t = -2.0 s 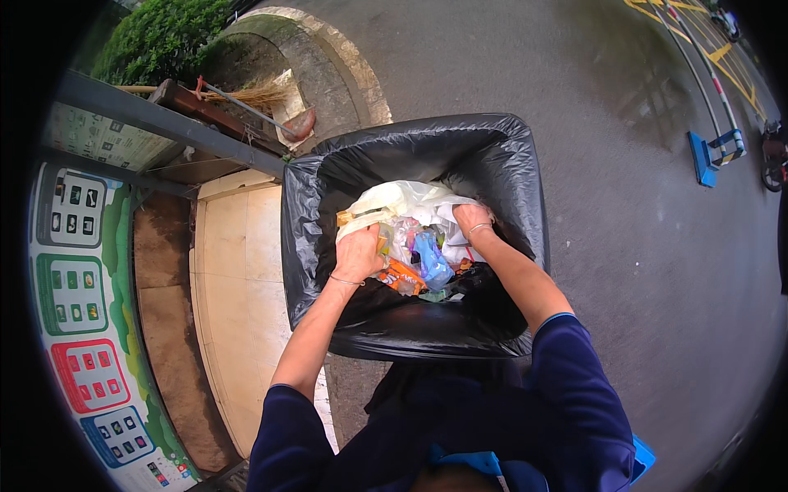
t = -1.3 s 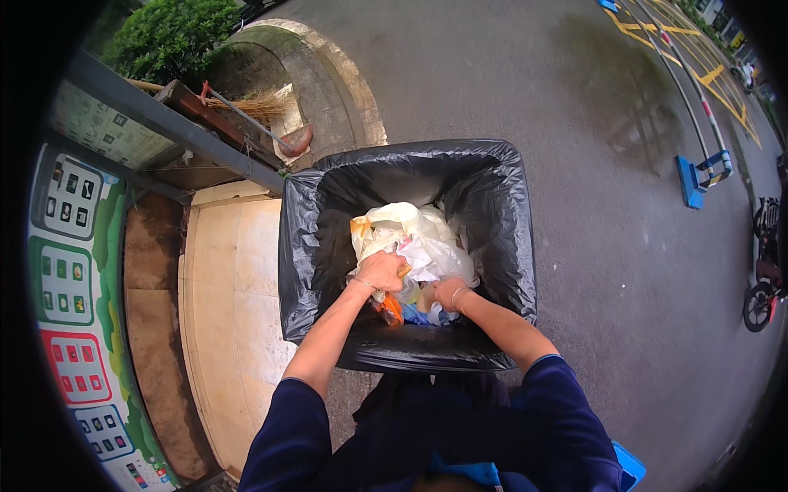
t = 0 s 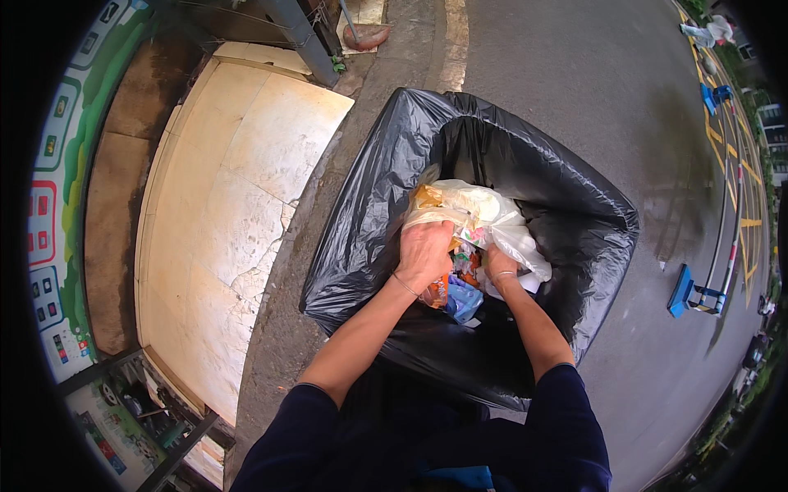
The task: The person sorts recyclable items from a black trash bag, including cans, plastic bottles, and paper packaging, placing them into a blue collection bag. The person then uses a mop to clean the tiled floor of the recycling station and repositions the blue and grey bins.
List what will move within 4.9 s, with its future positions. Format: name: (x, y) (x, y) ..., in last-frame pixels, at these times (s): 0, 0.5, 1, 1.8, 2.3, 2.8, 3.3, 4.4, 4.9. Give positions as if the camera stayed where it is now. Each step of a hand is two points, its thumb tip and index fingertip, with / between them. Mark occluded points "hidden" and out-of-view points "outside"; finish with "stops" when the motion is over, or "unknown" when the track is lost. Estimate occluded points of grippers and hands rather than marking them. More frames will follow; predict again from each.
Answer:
white plastic bag of trash: (474, 219) (469, 223) (479, 219) (490, 239) stops
green-label plastic bottle: hidden hidden (444, 226) (460, 278) (441, 302) (371, 300) (355, 329) (353, 313) (471, 344)
green-label plastic bottle: hidden hidden (475, 254) (487, 290) (466, 295) (415, 260) (398, 278) (415, 291) (530, 327)
brown and white paper packaging: hidden hidden hidden hidden hidden hidden (513, 246) (497, 305) (518, 353)
left hand: (441, 249)/(445, 236) (441, 252)/(445, 239) (453, 236)/(433, 223) (448, 307)/(461, 277) (414, 330)/(439, 299) (359, 334)/(384, 283) (354, 367)/(368, 304) (326, 345)/(375, 295) (447, 375)/(489, 331)
right hand: (492, 258)/(493, 252) (474, 272)/(493, 258) (479, 246)/(475, 258) (464, 316)/(469, 286) (463, 301)/(452, 287) (522, 265)/(525, 257) (500, 260)/(503, 254) (509, 341)/(538, 326) (486, 352)/(496, 350)

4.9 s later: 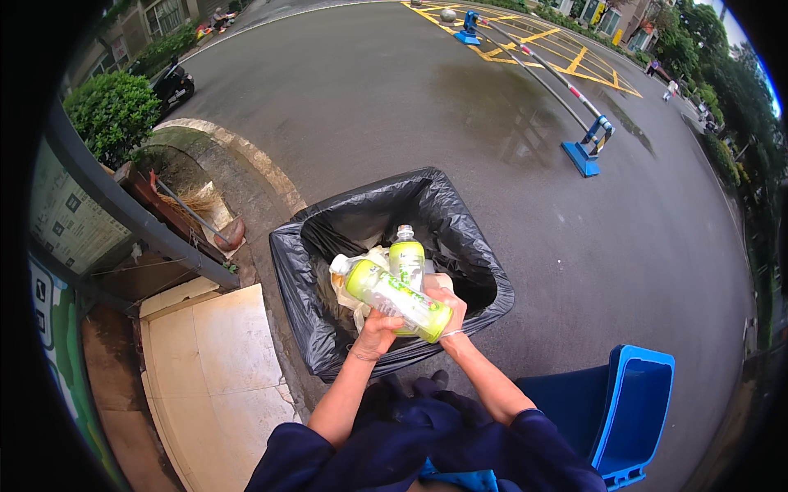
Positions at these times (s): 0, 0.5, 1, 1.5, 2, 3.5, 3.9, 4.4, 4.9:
green-label plastic bottle: (394, 299) (346, 279) (283, 273) (252, 275) (276, 312) (344, 267) (285, 246) (347, 262) (443, 348)
green-label plastic bottle: (406, 262) (361, 248) (299, 237) (266, 222) (290, 263) (375, 218) (284, 198) (336, 211) (488, 316)
brown and white paper packaging: (436, 285) (402, 268) (346, 255) (340, 242) (340, 242) (396, 274) (355, 249) (390, 259) (515, 377)
crumpled clear plastic wrap: hidden hidden (422, 277) (408, 276) (390, 273) (390, 273) (416, 285) hidden hidden
left hand: (397, 321)/(401, 288) (351, 296)/(354, 271) (288, 290)/(294, 262) (259, 296)/(252, 251) (283, 337)/(283, 289) (362, 297)/(357, 244) (311, 267)/(297, 234) (368, 288)/(358, 253) (434, 392)/(459, 345)
right hand: (419, 302)/(423, 297) (409, 302)/(412, 272) (461, 277)/(463, 278) (454, 276)/(455, 274) (395, 287)/(410, 243) (395, 279)/(390, 277) (429, 262)/(427, 257) (426, 310)/(431, 254) (500, 354)/(500, 315)

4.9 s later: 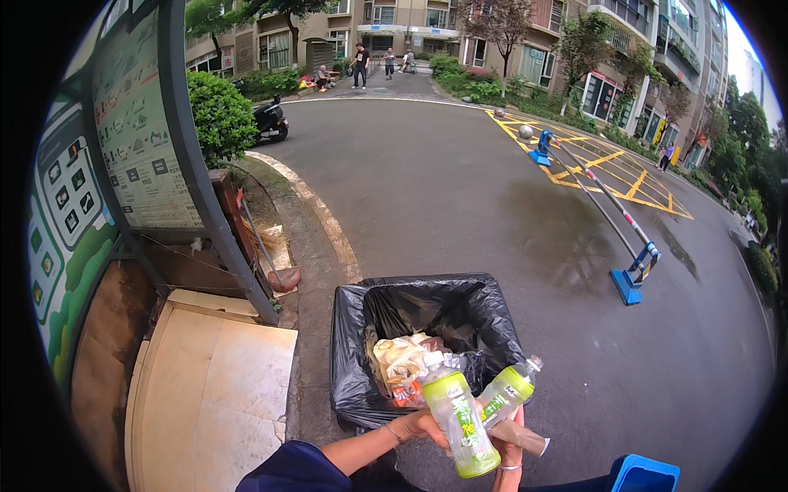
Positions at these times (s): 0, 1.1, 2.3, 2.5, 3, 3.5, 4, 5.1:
green-label plastic bottle: (458, 418) hidden hidden hidden outside outside outside outside

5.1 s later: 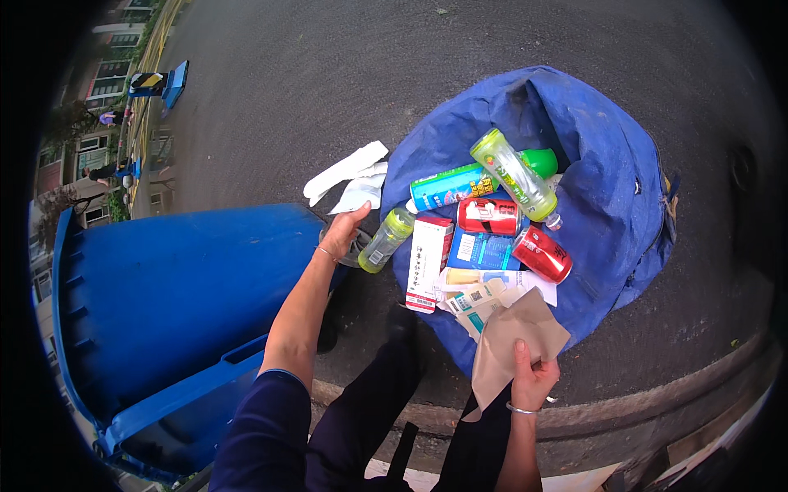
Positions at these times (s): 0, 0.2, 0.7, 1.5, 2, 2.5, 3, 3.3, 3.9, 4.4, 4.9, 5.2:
green-label plastic bottle: (387, 239) (400, 247) (401, 258) (440, 321) (440, 321) hidden hidden hidden hidden hidden hidden hidden
brown and white paper packaging: (515, 344) (522, 323) (471, 233) (471, 233) (471, 233) hidden hidden hidden hidden hidden hidden hidden
blue collection bag: (529, 215) (529, 215) (529, 215) (520, 231) (567, 323) (697, 259) (593, 212) stops
left hand: (368, 206)/(359, 212) (404, 250)/(385, 235) (391, 231)/(401, 233) (370, 257)/(369, 253) (213, 246)/(263, 233) unknown
right hand: (521, 344)/(532, 331) (533, 324)/(547, 307) (572, 277)/(597, 260) (594, 307)/(597, 307) unknown

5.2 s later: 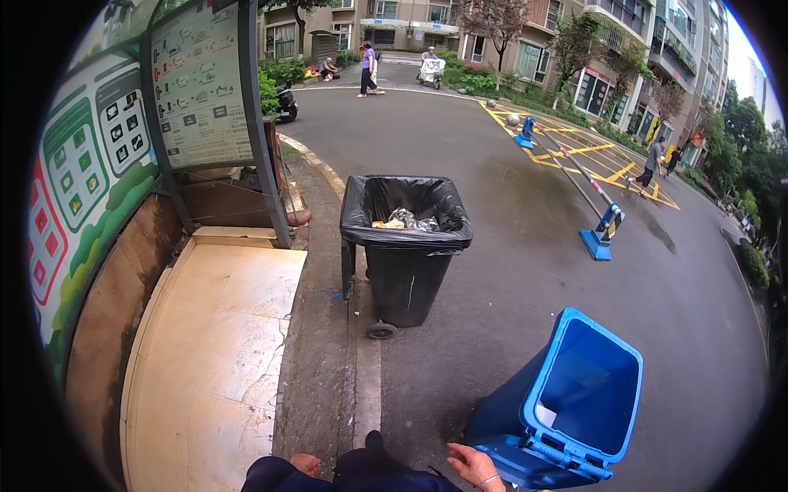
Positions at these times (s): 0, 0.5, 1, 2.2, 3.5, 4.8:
left hand: (317, 460)/(317, 462) (422, 438)/(424, 438) outside unknown
right hand: (449, 461)/(450, 446) outside outside unknown

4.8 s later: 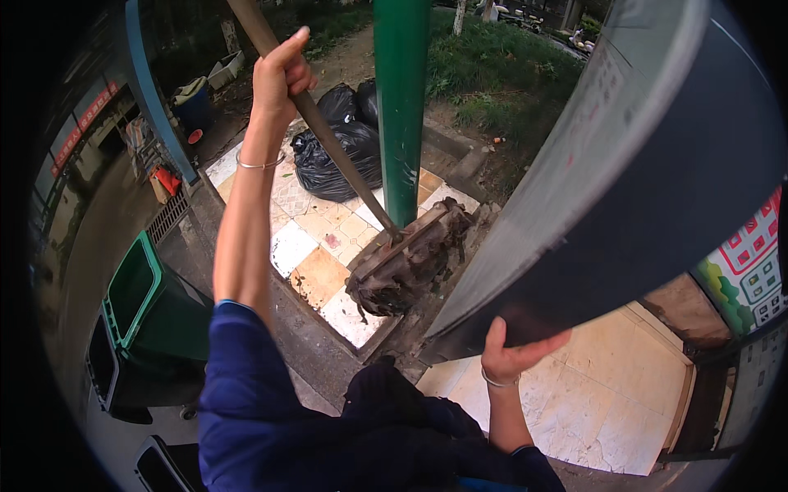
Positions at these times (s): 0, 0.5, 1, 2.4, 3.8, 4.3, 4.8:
wooden-handled rag mop: (406, 258) (423, 438) outside (516, 464) (657, 377) (628, 370) (604, 295)
left hand: (307, 39)/(288, 74) (304, 291)/(285, 308) outside (507, 450)/(505, 447) (643, 442)/(643, 441) (628, 450)/(626, 450) (621, 342)/(620, 341)
right hand: (504, 326)/(571, 320) (520, 477)/(524, 472) outside outside (697, 447)/(708, 444) (654, 486)/(653, 490) (671, 369)/(673, 365)

